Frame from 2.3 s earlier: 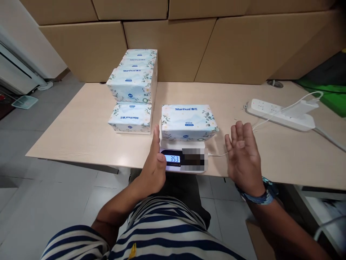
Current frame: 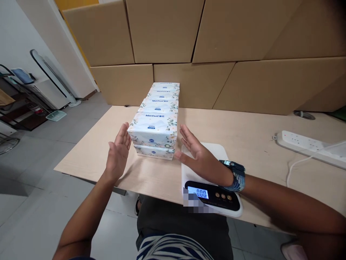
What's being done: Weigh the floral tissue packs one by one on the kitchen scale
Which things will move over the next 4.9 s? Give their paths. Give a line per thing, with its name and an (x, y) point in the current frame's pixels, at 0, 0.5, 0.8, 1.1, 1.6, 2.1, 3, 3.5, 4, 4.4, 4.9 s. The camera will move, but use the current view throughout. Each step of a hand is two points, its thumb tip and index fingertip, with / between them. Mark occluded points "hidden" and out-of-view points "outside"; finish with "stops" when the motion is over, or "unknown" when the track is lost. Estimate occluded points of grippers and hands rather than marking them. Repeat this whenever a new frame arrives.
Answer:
floral tissue pack: (154, 130) (237, 141) (228, 152) (225, 151) (225, 149) (224, 147) (219, 147) (219, 147) (219, 147) (256, 138) (254, 150)
left hand: (107, 140)/(127, 122) (139, 214)/(180, 150) (171, 180)/(204, 149) (172, 173)/(194, 148) (163, 172)/(189, 148) (164, 167)/(187, 148) (181, 154)/(189, 141) (181, 153)/(188, 142) (180, 156)/(199, 147) (237, 177)/(230, 139) (257, 146)/(240, 133)

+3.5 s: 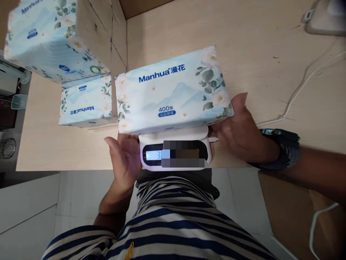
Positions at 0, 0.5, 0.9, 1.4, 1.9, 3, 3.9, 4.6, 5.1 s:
floral tissue pack: (172, 92) (172, 92) (212, 54) (236, 76) (226, 53) outside outside stops
left hand: (93, 136)/(125, 102) (95, 140)/(139, 106) unknown
right hand: (217, 103)/(197, 77) (246, 93)/(203, 65) unknown

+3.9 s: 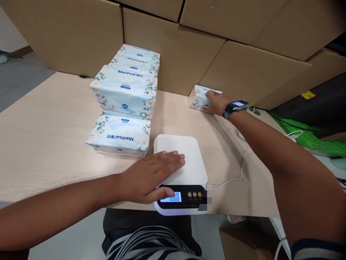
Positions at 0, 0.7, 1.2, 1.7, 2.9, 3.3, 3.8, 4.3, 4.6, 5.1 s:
floral tissue pack: (205, 99) (205, 99) (205, 99) (206, 99) (213, 143) (197, 112) (192, 98) (194, 97) (195, 96) (199, 98)
left hand: (174, 201)/(188, 161) (175, 213)/(184, 184) (175, 196)/(176, 188) (172, 191)/(171, 186) (166, 185)/(150, 188) (166, 186)/(148, 193) (165, 187)/(148, 193) (167, 188)/(149, 193) (167, 186)/(149, 191) (32, 169)/(80, 110)
right hand: (195, 105)/(203, 98) (201, 108)/(205, 95) (200, 108)/(206, 95) (202, 108)/(207, 95) (210, 157)/(206, 141) (194, 122)/(194, 111) (189, 106)/(189, 96) (189, 106)/(191, 94) (186, 104)/(194, 92) (194, 108)/(200, 86)

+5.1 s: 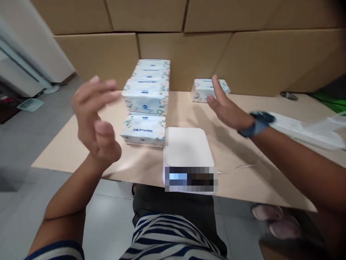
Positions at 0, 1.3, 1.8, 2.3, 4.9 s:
floral tissue pack: (144, 130) (189, 134) (208, 133) (204, 138) (287, 10)
left hand: (108, 133)/(121, 107) (136, 134)/(173, 123) (175, 133)/(190, 131) (177, 150)/(178, 124) outside
right hand: (201, 99)/(208, 79) (311, 120)/(220, 105) (251, 128)/(225, 115) (227, 132)/(206, 128) unknown

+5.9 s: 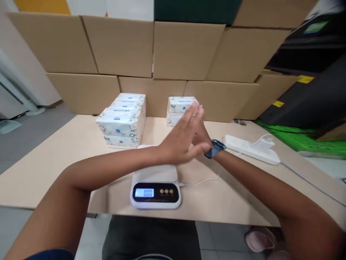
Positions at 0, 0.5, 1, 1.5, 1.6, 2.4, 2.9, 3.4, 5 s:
floral tissue pack: (118, 122) (118, 122) (144, 139) (157, 153) (158, 153) (163, 150) (164, 150) (164, 150) (167, 157)
left hand: (208, 146)/(205, 106) (97, 117)/(86, 108) (88, 158)/(126, 123) (123, 151)/(138, 139) (125, 152)/(140, 140) (123, 153)/(144, 142) (127, 151)/(142, 141) (128, 150)/(142, 141) unknown
right hand: (185, 125)/(192, 106) (157, 131)/(174, 118) (177, 161)/(168, 124) (183, 160)/(180, 138) (181, 166)/(180, 140) (192, 155)/(183, 147) (186, 167)/(181, 148) (184, 167)/(179, 148) (190, 190)/(190, 144)

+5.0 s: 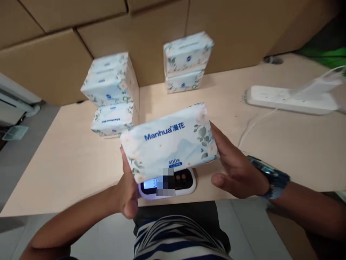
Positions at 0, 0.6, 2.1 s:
floral tissue pack: (170, 142) (203, 106) (184, 93)
right hand: (207, 185)/(203, 121) (208, 110)/(213, 92) (174, 109)/(181, 83)

